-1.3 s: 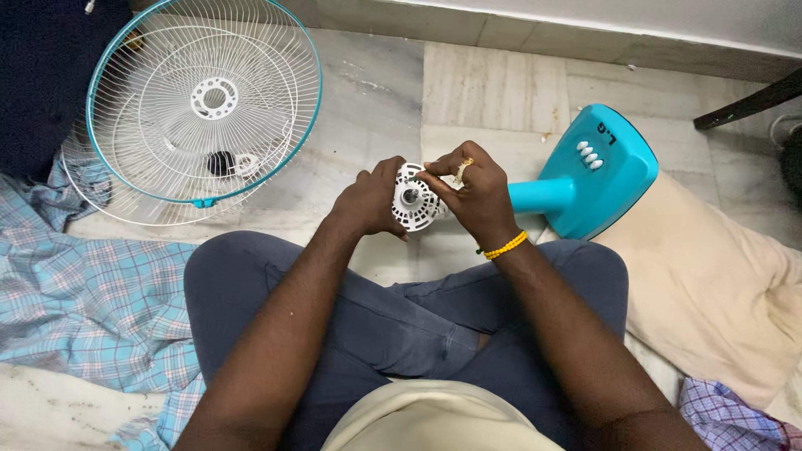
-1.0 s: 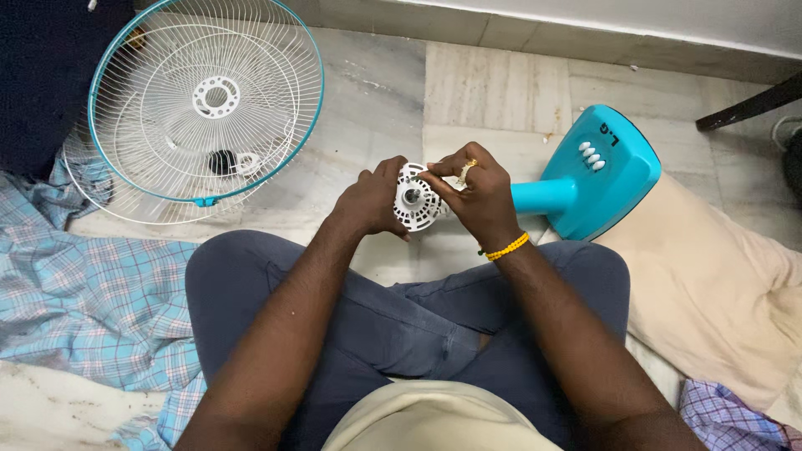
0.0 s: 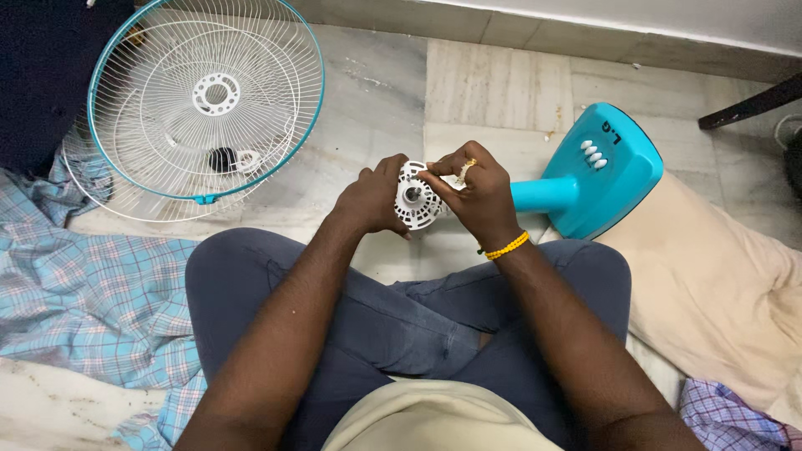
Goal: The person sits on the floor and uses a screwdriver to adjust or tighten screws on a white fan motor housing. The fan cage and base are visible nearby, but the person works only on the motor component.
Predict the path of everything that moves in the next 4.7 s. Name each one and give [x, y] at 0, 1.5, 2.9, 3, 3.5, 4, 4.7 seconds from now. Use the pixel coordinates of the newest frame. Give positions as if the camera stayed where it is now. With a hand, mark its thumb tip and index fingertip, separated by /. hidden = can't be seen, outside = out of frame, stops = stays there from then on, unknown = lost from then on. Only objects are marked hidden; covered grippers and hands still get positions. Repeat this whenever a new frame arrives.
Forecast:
right hand: [422, 177]/[436, 170] [415, 176]/[424, 166] [417, 166]/[420, 149] [413, 170]/[419, 152] [413, 169]/[423, 157] stops

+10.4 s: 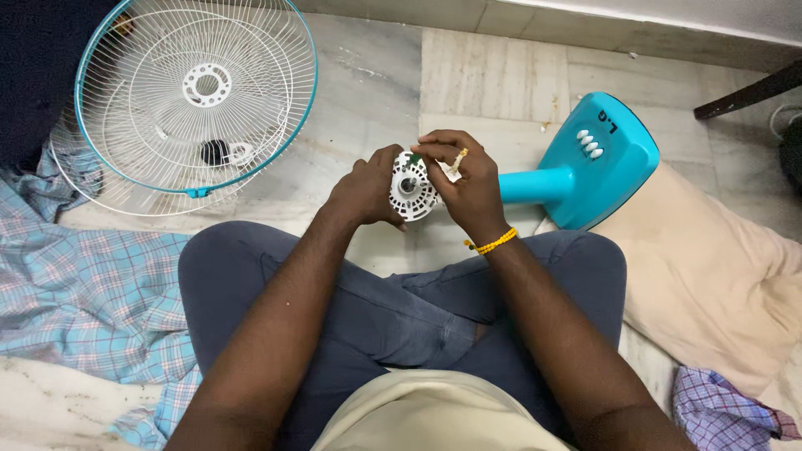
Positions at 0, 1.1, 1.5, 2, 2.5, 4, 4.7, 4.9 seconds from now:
small green-handled screwdriver: [416, 158] [415, 155] [417, 154] [417, 155] [418, 155] [413, 161] [407, 148] [405, 144]
right hand: [425, 162]/[416, 147] [417, 165]/[415, 144] [417, 164]/[417, 142] [420, 165]/[416, 144] [417, 166]/[415, 145] [411, 174]/[408, 165] [408, 174]/[410, 160] [416, 154]/[401, 148]

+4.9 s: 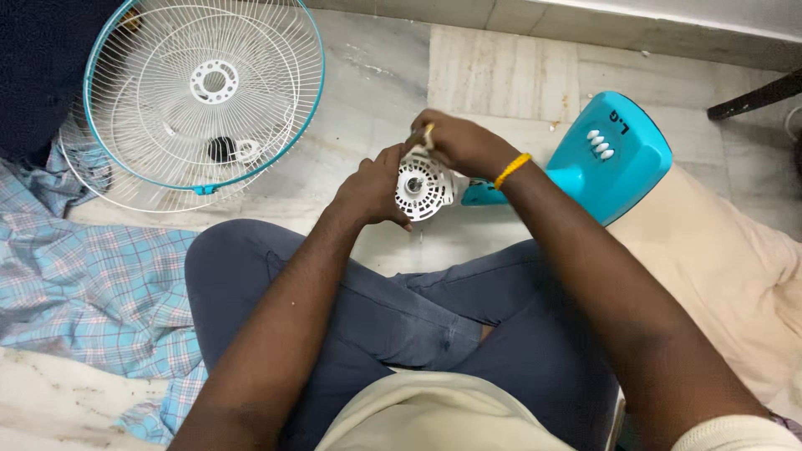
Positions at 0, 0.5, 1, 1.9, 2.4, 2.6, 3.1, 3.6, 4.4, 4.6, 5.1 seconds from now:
small green-handled screwdriver: [411, 143] [438, 141] [432, 144] [432, 148] [425, 157] stops
right hand: [421, 153]/[407, 147] [444, 134]/[450, 112] [442, 139]/[444, 123] [441, 144]/[440, 131] [425, 166]/[424, 152] [428, 165]/[424, 146] [428, 165]/[430, 145] [422, 172]/[426, 155] [424, 169]/[426, 156] [422, 168]/[425, 158] [417, 164]/[425, 152]

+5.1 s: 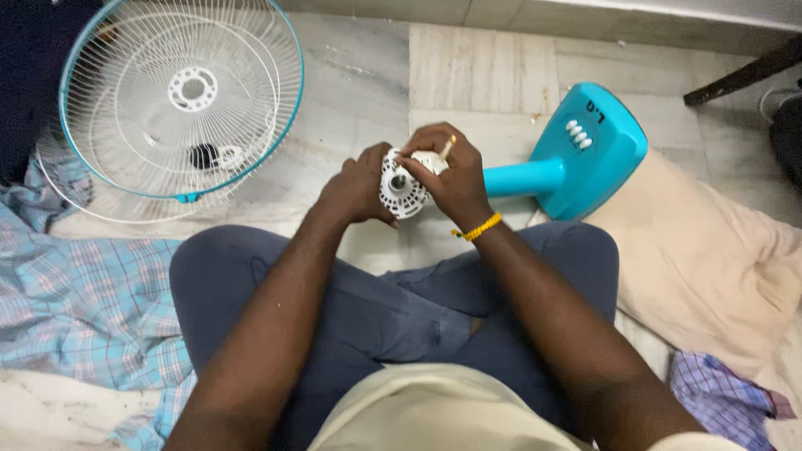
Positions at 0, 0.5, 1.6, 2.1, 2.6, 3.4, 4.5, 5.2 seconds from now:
small green-handled screwdriver: [401, 155] [404, 153] [414, 150] [418, 145] [418, 148] [430, 162] [435, 125] [441, 131]
left hand: [395, 229]/[386, 146] [394, 230]/[385, 146] [380, 181]/[395, 161] [389, 181]/[390, 174] [394, 182]/[385, 174] [387, 172]/[381, 165] [375, 154]/[369, 152] [384, 162]/[372, 169]
right hand: [399, 162]/[407, 149] [402, 161]/[401, 147] [421, 149]/[427, 134] [430, 145]/[437, 129] [428, 145]/[435, 127] [413, 174]/[402, 155] [406, 128]/[405, 122] [434, 143]/[434, 137]

